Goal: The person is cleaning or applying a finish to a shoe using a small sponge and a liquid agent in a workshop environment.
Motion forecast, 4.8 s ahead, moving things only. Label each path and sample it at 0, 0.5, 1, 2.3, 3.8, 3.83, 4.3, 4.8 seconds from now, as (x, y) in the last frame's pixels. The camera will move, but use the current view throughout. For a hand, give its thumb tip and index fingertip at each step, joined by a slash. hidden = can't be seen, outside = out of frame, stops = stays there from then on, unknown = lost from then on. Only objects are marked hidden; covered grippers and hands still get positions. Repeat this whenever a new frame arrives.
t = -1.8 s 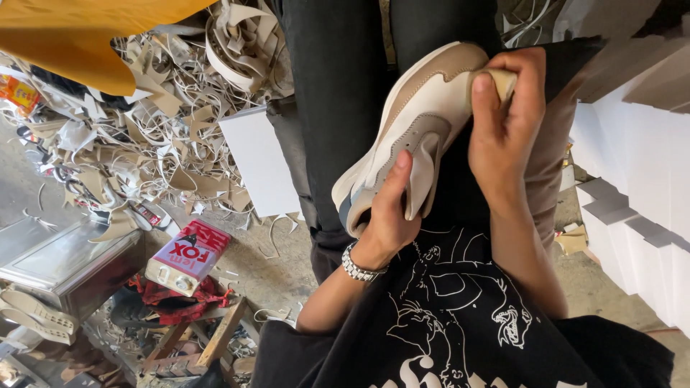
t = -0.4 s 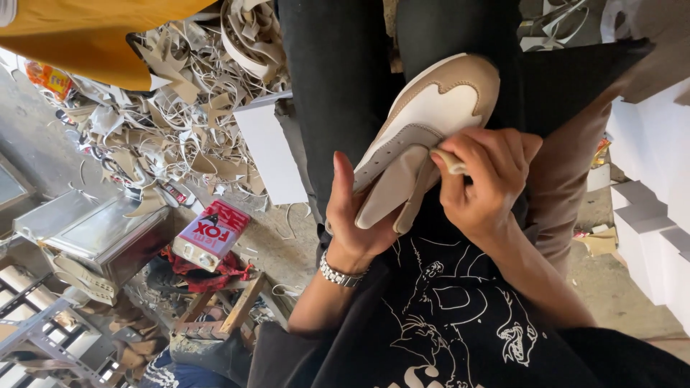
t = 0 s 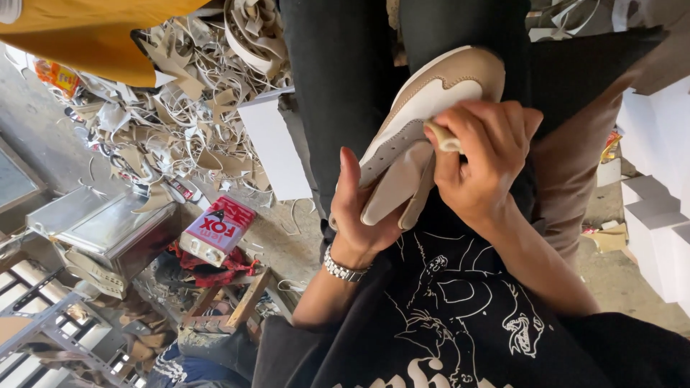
white and tan sneaker: (415, 131) (412, 135) (410, 133) (411, 136) (414, 156) stops
small folded beige sponge: (443, 137) (450, 128) (508, 152) (508, 133) (481, 139) (471, 147) (470, 150) (494, 134)
left hand: (336, 154)/(413, 138) (329, 153)/(413, 140) (316, 148)/(402, 135) (356, 170)/(413, 146) (442, 208)/(452, 175) (442, 208)/(453, 176) (443, 207)/(445, 158) (443, 207)/(444, 155)
right hand: (428, 125)/(438, 127) (425, 123)/(440, 126) (495, 148)/(504, 136) (499, 120)/(511, 109) (467, 116)/(490, 129) (461, 121)/(481, 135) (461, 121)/(483, 134) (472, 119)/(502, 127)

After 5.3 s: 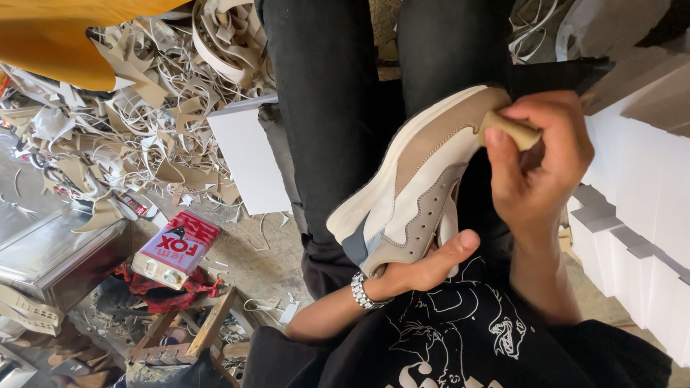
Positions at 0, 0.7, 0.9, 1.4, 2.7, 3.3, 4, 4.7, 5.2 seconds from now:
white and tan sneaker: (415, 178) (409, 180) (409, 179) (409, 180) (415, 180) (414, 185) (419, 183) (420, 163) (419, 157)
small folded beige sponge: (511, 130) (464, 153) (504, 124) (489, 138) (515, 141) (500, 156) (546, 143) (534, 159) (526, 128)
left hand: (466, 233)/(463, 188) (463, 230)/(446, 147) (472, 232)/(453, 145) (476, 231)/(470, 148) (483, 242)/(488, 158) (490, 252)/(477, 148) (487, 238)/(466, 149) (464, 213)/(463, 157) (468, 214)/(452, 182)
right hand: (496, 122)/(506, 114) (451, 136)/(464, 130) (465, 123)/(481, 115) (468, 133)/(478, 122) (486, 134)/(501, 128) (483, 137)/(495, 135) (513, 129)/(533, 125) (513, 146)/(528, 143) (493, 125)/(508, 122)

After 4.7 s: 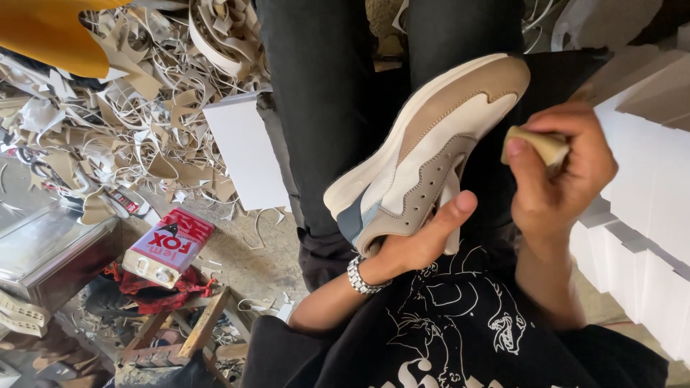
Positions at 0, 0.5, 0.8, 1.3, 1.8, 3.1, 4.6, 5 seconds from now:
white and tan sneaker: (423, 151) (422, 145) (417, 146) (416, 148) (417, 147) (415, 143) stops
small folded beige sponge: (537, 147) (528, 116) (516, 118) (519, 121) (518, 120) (518, 114) (492, 136) (458, 138)
left hand: (469, 199)/(465, 146) (473, 200)/(455, 171) (467, 192)/(465, 147) (465, 197)/(453, 140) (467, 193)/(454, 143) (443, 173)/(447, 137) (438, 176)/(449, 144) (425, 170)/(445, 144)
right hand: (516, 133)/(531, 131) (495, 113)/(510, 111) (493, 104)/(505, 104) (497, 110)/(510, 105) (496, 109)/(508, 108) (509, 101)/(513, 93) (479, 124)/(477, 114) (474, 127)/(466, 118)

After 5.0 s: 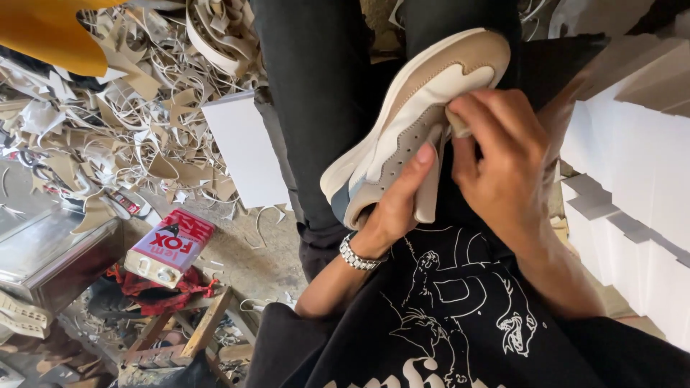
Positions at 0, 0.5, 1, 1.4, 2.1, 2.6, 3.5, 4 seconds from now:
small folded beige sponge: (457, 121) (460, 117) (452, 114) (483, 97) (473, 92) (513, 84) (480, 128) (520, 117)
left hand: (424, 155)/(444, 132) (426, 150)/(449, 129) (419, 143)/(451, 120) (417, 134)/(449, 108) (409, 143)/(440, 120) (405, 139)/(442, 118) (392, 141)/(433, 115) (342, 139)/(394, 122)
right hand: (472, 109)/(465, 100) (470, 98)/(469, 95) (467, 100)/(463, 94) (460, 98)/(459, 92) (472, 71)/(478, 68) (490, 68)/(501, 62) (465, 114)/(470, 105) (507, 112)/(514, 103)

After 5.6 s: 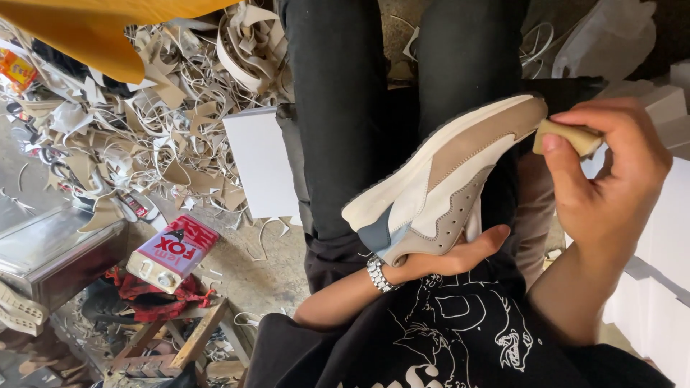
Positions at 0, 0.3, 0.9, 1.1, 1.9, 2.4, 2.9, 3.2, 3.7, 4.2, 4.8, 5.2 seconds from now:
white and tan sneaker: (442, 178) (442, 182) (454, 184) (455, 187) (455, 181) (450, 168) (449, 172) (449, 188) (500, 193) (470, 173) (476, 155) (479, 160)
small folded beige sponge: (568, 138) (468, 196) (628, 168) (446, 248) (641, 154) (473, 225) (574, 169) (614, 188) (624, 251) (529, 194) (495, 169) (490, 166)
left hand: (504, 229)/(485, 154) (486, 204)/(484, 196) (483, 202)/(476, 215) (483, 204)/(484, 212) (474, 212)/(505, 215) (482, 220)/(499, 205) (487, 227)/(513, 225) (486, 269)/(494, 191) (413, 227)/(463, 224) (407, 190)/(459, 192) (453, 179)/(476, 160) (452, 176)/(485, 173)
right hand: (548, 127)/(560, 123) (479, 177)/(471, 171) (595, 153)/(606, 148) (461, 233)/(446, 226) (629, 150)/(637, 141) (471, 205)/(469, 203) (559, 156)/(574, 150) (598, 179)/(615, 167) (603, 243)/(621, 226) (509, 184)/(521, 177) (506, 157)/(486, 151) (520, 169)/(484, 153)

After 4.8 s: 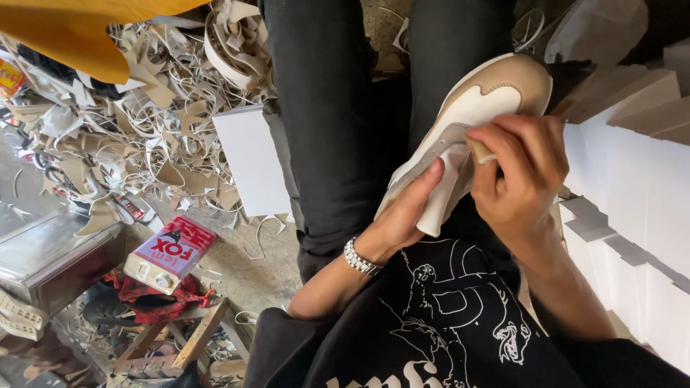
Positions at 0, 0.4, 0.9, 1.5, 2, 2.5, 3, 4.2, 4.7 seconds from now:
white and tan sneaker: (464, 138) (467, 143) (477, 149) (474, 151) (479, 159) (480, 157) (492, 180) (461, 148) (455, 153)
small folded beige sponge: (481, 150) (476, 148) (494, 167) (552, 184) (506, 172) (533, 176) (562, 216) (506, 167) (481, 179)
left hand: (440, 163)/(465, 144) (439, 161)/(475, 156) (442, 165)/(484, 150) (418, 162)/(472, 157) (456, 189)/(485, 170) (421, 171)/(477, 176) (381, 199)/(473, 196) (410, 181)/(466, 164) (403, 177)/(461, 166)
right hand: (491, 137)/(471, 132) (506, 149)/(469, 134) (521, 154)/(483, 149) (530, 177)/(547, 160) (503, 156)/(497, 153) (522, 164)/(527, 157) (533, 204)/(549, 193) (479, 152)/(489, 153) (462, 158)/(473, 158)

